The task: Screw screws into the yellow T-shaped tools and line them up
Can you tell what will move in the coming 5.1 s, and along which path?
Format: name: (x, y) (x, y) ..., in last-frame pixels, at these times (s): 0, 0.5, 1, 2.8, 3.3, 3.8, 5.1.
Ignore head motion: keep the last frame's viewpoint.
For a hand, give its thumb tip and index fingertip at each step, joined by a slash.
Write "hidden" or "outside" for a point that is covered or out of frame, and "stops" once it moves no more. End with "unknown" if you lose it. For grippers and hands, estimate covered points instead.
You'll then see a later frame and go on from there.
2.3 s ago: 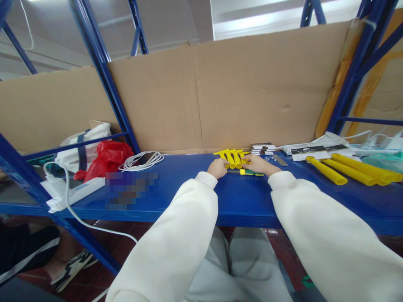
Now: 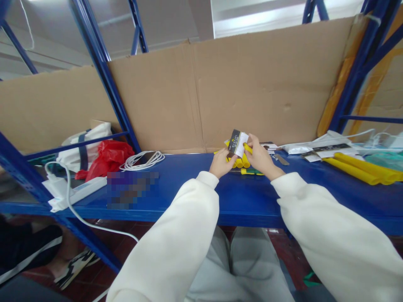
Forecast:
yellow T-shaped tool: (251, 152) (247, 161) (236, 157) (221, 167) (221, 169) (220, 171) (221, 174)
black and white card sleeve: (238, 143) (233, 143) (229, 150) (311, 155) stops
green and yellow screwdriver: (251, 172) (251, 172) (251, 172) (251, 172) (251, 172) (251, 162) (252, 157)
left hand: (234, 156)/(236, 151) (232, 149)/(237, 146) (215, 143)/(221, 144) (222, 156)/(211, 148) (226, 156)/(225, 151) (227, 159)/(227, 154) (231, 165)/(231, 161)
right hand: (245, 149)/(245, 134) (234, 153)/(239, 135) (236, 148)/(242, 152) (266, 143)/(267, 139) (250, 165)/(256, 163) (252, 166)/(250, 164) (255, 160)/(251, 156)

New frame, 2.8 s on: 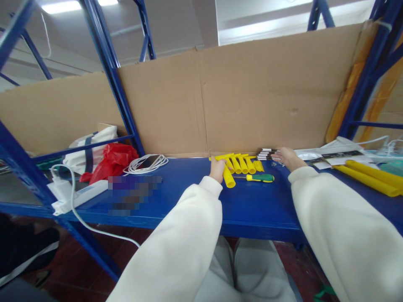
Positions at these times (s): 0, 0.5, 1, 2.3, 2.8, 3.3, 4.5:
green and yellow screwdriver: (258, 178) (258, 178) (256, 167) (258, 162) (258, 161) (260, 162) (259, 164)
left hand: (226, 161)/(215, 152) (230, 161)/(229, 156) (231, 163)/(232, 159) (236, 170)/(236, 166) (237, 168)/(238, 164) stops
right hand: (272, 147)/(272, 144) (256, 171)/(262, 169) (258, 172)/(256, 169) (260, 165)/(256, 161) (265, 162)/(260, 155) (264, 164)/(261, 159) (262, 168)/(259, 161)

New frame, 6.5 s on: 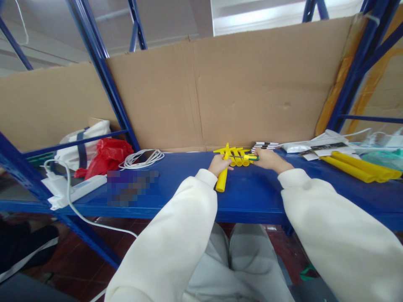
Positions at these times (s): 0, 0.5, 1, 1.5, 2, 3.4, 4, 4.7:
left hand: (234, 163)/(234, 159) (233, 162)/(234, 159) (231, 162)/(234, 159) (231, 162)/(233, 159) (232, 161)/(233, 158) (232, 161)/(233, 158) (229, 158)/(229, 156) (225, 159)/(227, 156)

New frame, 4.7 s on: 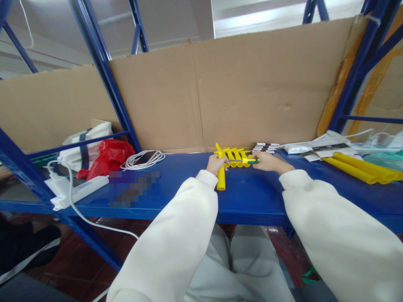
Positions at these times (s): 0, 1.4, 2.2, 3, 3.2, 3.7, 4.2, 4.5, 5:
yellow T-shaped tool: (221, 171) (227, 173) (228, 174) (229, 173) (240, 170) (267, 164) (227, 163) (218, 168) (219, 171)
green and yellow screwdriver: (252, 160) (248, 170) stops
left hand: (225, 160)/(228, 157) (236, 163)/(239, 159) (239, 164)/(240, 161) (244, 163)/(240, 160) (252, 161)/(250, 157) (277, 152)/(276, 148) (237, 151)/(234, 145) (226, 155)/(219, 147) (224, 162)/(220, 150)
right hand: (255, 165)/(251, 162) (234, 163)/(236, 165) (239, 164)/(239, 164) (275, 158)/(275, 158) (276, 158)/(275, 157) (280, 153)/(277, 152) (270, 160)/(261, 160) stops

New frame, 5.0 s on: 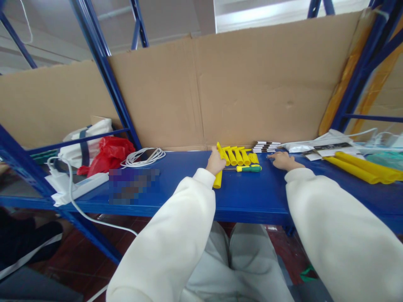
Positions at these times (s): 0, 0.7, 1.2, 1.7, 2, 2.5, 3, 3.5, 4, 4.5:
green and yellow screwdriver: (247, 169) (247, 169) (248, 162) (252, 152) stops
left hand: (224, 161)/(220, 148) (223, 160)/(221, 148) (223, 161)/(222, 149) (229, 161)/(227, 150) stops
right hand: (271, 161)/(264, 158) (263, 153)/(260, 155) (251, 165)/(245, 163) (255, 155)/(251, 151) (254, 156)/(251, 151) (252, 155)/(250, 151) (254, 157)/(252, 151) (255, 156)/(252, 154) (256, 157)/(252, 153) (255, 157)/(254, 151)

